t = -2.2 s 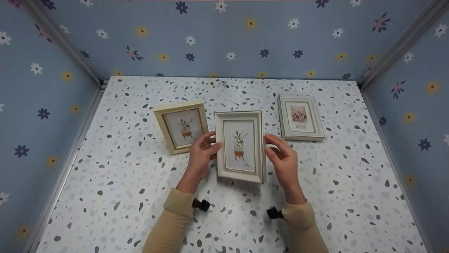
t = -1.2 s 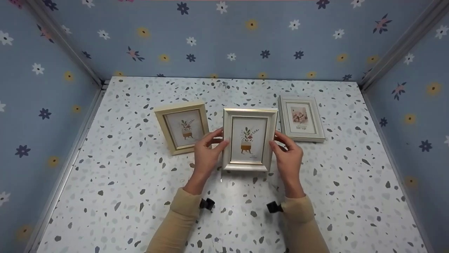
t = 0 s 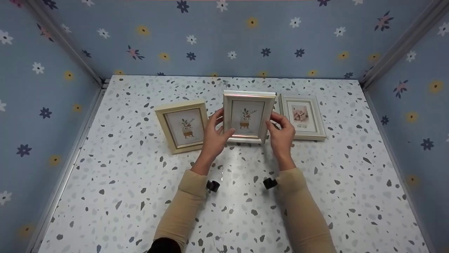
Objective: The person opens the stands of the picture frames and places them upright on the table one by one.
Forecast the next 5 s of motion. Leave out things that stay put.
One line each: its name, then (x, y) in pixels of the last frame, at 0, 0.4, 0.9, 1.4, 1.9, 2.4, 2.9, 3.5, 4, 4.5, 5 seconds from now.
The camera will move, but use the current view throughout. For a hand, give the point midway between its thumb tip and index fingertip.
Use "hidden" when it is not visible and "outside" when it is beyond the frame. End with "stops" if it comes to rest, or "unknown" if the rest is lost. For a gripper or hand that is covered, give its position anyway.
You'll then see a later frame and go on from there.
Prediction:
left hand: (224, 116) (224, 121) (221, 123) (215, 125) (222, 131) (241, 138) (264, 140) (271, 138) (278, 133) (284, 128) (285, 127)
right hand: (263, 114) (262, 120) (261, 122) (263, 124) (268, 126) (277, 129) (293, 132) (314, 129) (321, 122) (319, 119) (317, 118)

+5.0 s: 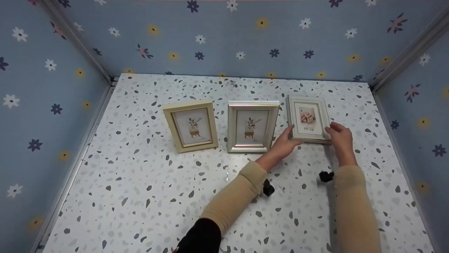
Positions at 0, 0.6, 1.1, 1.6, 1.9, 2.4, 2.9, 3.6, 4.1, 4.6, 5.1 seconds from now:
silver picture frame with pink flower photo: (309, 119) (309, 118) (317, 114) (326, 113) (333, 115) (335, 120) (336, 124) (337, 130) (335, 138) (331, 142) (332, 150)
left hand: (292, 129) (293, 130) (294, 129) (296, 128) (297, 130) (294, 131) (295, 138) (290, 143) (288, 142) (288, 145) (286, 142)
right hand: (324, 121) (325, 122) (329, 123) (333, 122) (339, 124) (344, 128) (346, 127) (347, 135) (342, 140) (335, 142) (331, 144)

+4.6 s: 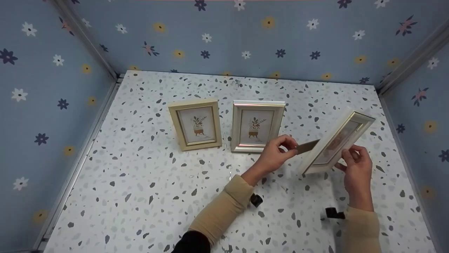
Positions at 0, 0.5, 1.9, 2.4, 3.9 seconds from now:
silver picture frame with pink flower photo: (337, 144) (338, 152) (344, 147) (339, 137) (327, 131)
left hand: (293, 146) (290, 142) (289, 134) (294, 136) (295, 133)

